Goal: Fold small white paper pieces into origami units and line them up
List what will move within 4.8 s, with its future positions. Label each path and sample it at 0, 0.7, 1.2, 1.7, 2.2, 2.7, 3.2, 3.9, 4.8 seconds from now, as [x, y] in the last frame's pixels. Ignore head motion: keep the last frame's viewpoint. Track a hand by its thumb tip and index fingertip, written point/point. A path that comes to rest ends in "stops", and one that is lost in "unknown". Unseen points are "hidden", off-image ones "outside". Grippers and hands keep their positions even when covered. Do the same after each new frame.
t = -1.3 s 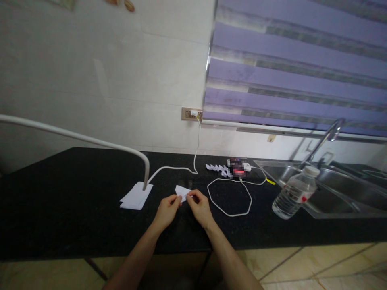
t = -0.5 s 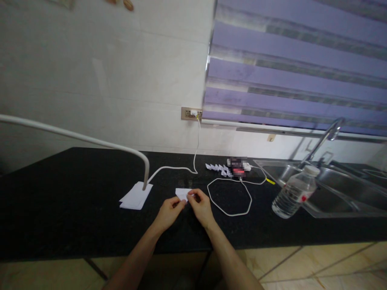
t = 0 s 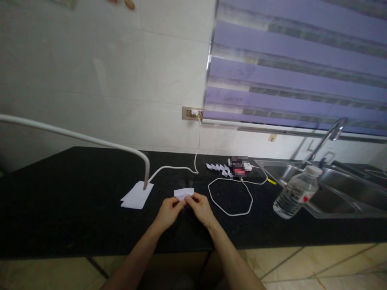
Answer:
small folded white paper: [184, 193] [187, 197] [189, 195] [188, 199] [190, 197] [186, 193] [186, 195] [191, 206] [187, 196]
left hand: [186, 200]/[185, 208] [187, 203]/[187, 211] [188, 203]/[189, 210] [183, 199]/[183, 206] [184, 198]/[185, 208] [185, 200]/[185, 207] [184, 203]/[185, 210] [186, 203]/[186, 210] [184, 200]/[185, 200]
right hand: [187, 197]/[186, 203] [197, 189]/[194, 203] [187, 197]/[186, 199] [187, 199]/[187, 204] [188, 198]/[187, 201] [188, 198]/[185, 197] [191, 195]/[189, 197] [188, 200]/[186, 200] [191, 198]/[190, 190]

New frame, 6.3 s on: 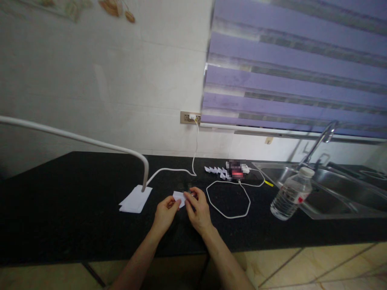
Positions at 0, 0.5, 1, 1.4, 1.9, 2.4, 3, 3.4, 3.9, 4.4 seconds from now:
right hand: [189, 202]/[185, 192] [189, 203]/[184, 193] [189, 203]/[184, 193] [188, 203]/[184, 194] [189, 202]/[184, 194] [188, 200]/[184, 198] [187, 204]/[180, 200] [193, 195]/[190, 191] [185, 199]/[184, 200] [188, 197]/[185, 201]

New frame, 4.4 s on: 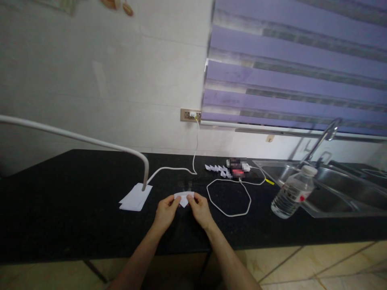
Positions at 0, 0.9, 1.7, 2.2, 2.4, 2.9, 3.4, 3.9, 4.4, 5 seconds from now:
left hand: [181, 198]/[182, 202] [173, 195]/[176, 195] [179, 196]/[179, 195] [182, 199]/[184, 201] [181, 199]/[184, 200] [180, 199]/[184, 198] [181, 199]/[184, 198] [183, 200]/[184, 195] [183, 199]/[183, 196] [183, 200]/[184, 199]

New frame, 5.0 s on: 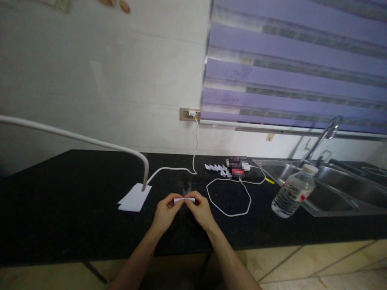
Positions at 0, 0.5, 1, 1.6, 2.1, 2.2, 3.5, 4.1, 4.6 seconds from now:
small folded white paper: [184, 200] [184, 200] [184, 202] [182, 203] [184, 205] [184, 206] [183, 206] [183, 204] [186, 189]
left hand: [183, 200]/[183, 199] [181, 199]/[185, 200] [181, 199]/[182, 199] [180, 200]/[181, 200] [180, 204]/[180, 204] [180, 205]/[182, 207] [179, 217]/[181, 208] [178, 205]/[177, 203] [181, 193]/[184, 193]
right hand: [187, 200]/[185, 200] [188, 199]/[186, 201] [188, 200]/[185, 201] [188, 198]/[183, 199] [190, 199]/[190, 201] [190, 199]/[189, 199] [189, 209]/[188, 206] [189, 204]/[188, 199] [191, 192]/[189, 191]

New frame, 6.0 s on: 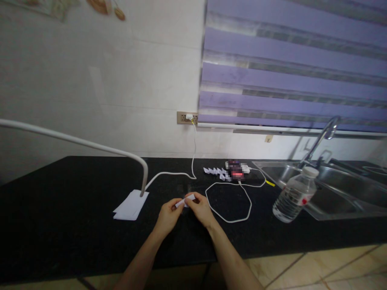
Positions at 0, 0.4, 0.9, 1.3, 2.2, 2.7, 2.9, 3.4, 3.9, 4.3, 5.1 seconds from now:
left hand: [184, 203]/[185, 201] [179, 201]/[183, 198] [183, 202]/[187, 199] [183, 200]/[184, 198] [184, 202]/[187, 202] [181, 201]/[183, 202] [180, 201]/[181, 204] [177, 198]/[179, 195] [184, 201]/[185, 202] [183, 200]/[183, 200] [186, 204]/[184, 202]
right hand: [187, 200]/[186, 197] [191, 194]/[190, 192] [190, 194]/[190, 193] [190, 195]/[190, 192] [188, 199]/[187, 196] [191, 195]/[188, 193] [191, 195]/[188, 194] [195, 192]/[195, 192] [188, 199]/[186, 195] [187, 200]/[184, 199] [187, 199]/[186, 202]

